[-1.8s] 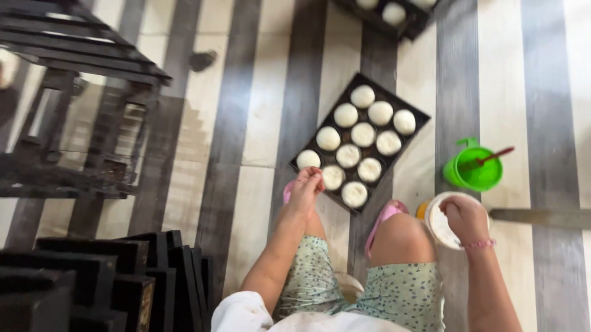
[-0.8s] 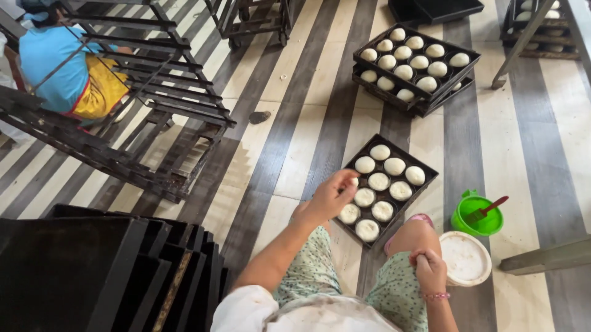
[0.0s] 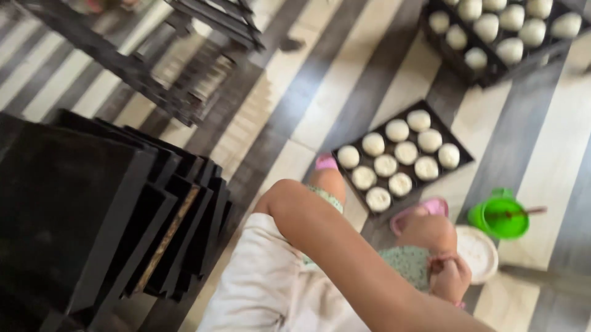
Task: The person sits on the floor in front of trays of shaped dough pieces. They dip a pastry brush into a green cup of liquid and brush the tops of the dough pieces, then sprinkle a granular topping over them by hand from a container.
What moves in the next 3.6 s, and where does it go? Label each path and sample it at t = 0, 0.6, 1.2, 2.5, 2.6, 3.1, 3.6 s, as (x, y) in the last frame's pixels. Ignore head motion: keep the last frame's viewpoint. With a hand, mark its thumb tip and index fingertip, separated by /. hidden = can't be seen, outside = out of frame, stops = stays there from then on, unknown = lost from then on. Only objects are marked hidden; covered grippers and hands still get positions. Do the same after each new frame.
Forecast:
left hand: (475, 293)/(470, 287) (324, 229)/(343, 236) (341, 190)/(347, 186) (343, 180)/(348, 176) stops
right hand: (445, 259)/(442, 258) (403, 151)/(397, 159) (372, 132)/(370, 136) (363, 130)/(361, 136) (364, 131)/(364, 137) (364, 128)/(368, 133) (369, 130)/(369, 136)

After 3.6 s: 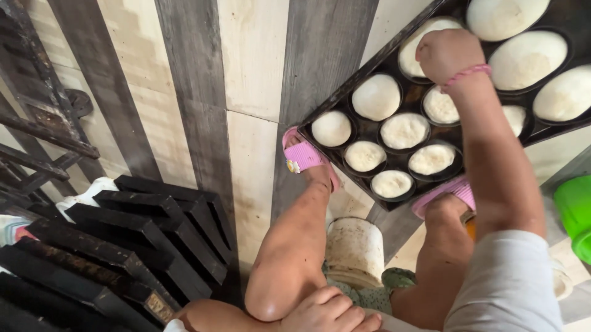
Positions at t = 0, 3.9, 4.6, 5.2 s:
right hand: (424, 50)/(423, 59) (402, 78)/(400, 84) (356, 110)/(352, 119) (351, 116)/(351, 124)

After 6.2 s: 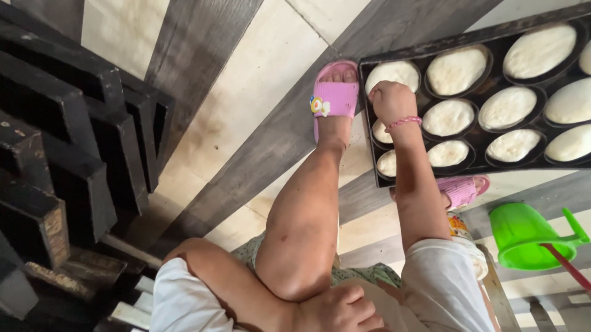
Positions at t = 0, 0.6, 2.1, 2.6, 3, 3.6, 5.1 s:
left hand: (361, 324)/(367, 323) (361, 331)/(371, 329) (363, 321)/(376, 318) (367, 329)/(384, 320) (368, 328)/(388, 321) (365, 331)/(384, 320) outside/(382, 318)
right hand: (377, 92)/(372, 98) (384, 84)/(379, 90) (516, 182)/(503, 179) (497, 171)/(486, 170) (528, 180)/(514, 177) (534, 167)/(521, 162) (506, 141)/(493, 140)

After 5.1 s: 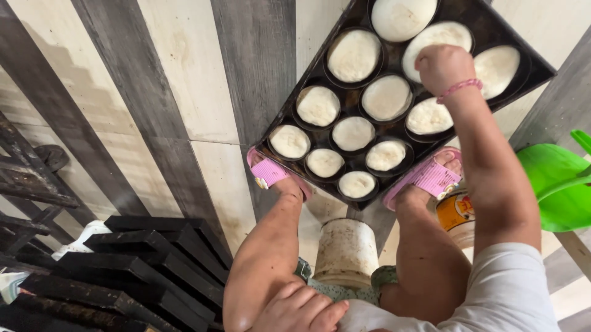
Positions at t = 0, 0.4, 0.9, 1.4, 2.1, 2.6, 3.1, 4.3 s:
right hand: (427, 60)/(420, 67) (430, 65)/(424, 71) (420, 55)/(419, 63) (448, 41)/(439, 48) (411, 11)/(419, 25) (397, 17)/(399, 25) outside/(432, 11) unknown

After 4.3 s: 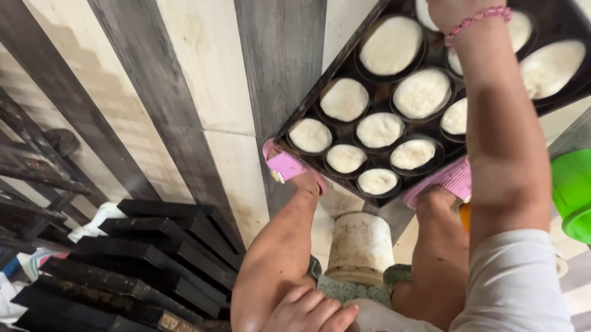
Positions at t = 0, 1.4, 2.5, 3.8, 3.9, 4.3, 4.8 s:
green plastic cup: (573, 196) (573, 196) (443, 218) (392, 294) (387, 296) outside (420, 302)
red-handled pastry brush: hidden hidden (494, 235) (443, 283) (450, 286) outside (483, 316)
left hand: (340, 320)/(349, 305) outside (329, 326)/(312, 304) (340, 303)/(330, 265) (333, 309)/(320, 272) outside outside/(340, 311)

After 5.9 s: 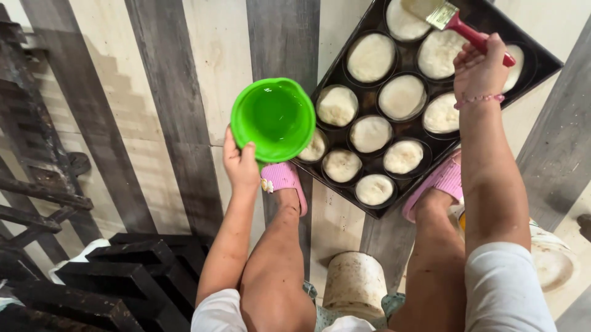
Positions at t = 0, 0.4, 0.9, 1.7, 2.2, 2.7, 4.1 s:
green plastic cup: (272, 120) (247, 150) (266, 149) (242, 141) (242, 143) (242, 142) (306, 152)
red-handled pastry brush: (459, 27) (466, 30) (410, 55) (376, 87) (387, 87) (338, 122) (334, 174)
left hand: (251, 143)/(239, 119) (228, 172)/(217, 150) (245, 172)/(232, 149) (232, 172)/(213, 152) (231, 173)/(213, 154) (231, 172)/(213, 153) (274, 170)/(264, 147)
right hand: (498, 34)/(481, 37) (503, 37)/(488, 41) (447, 52)/(439, 56) (401, 80)/(396, 82) (410, 87)/(406, 87) (353, 113)/(352, 116) (344, 192)/(345, 181)

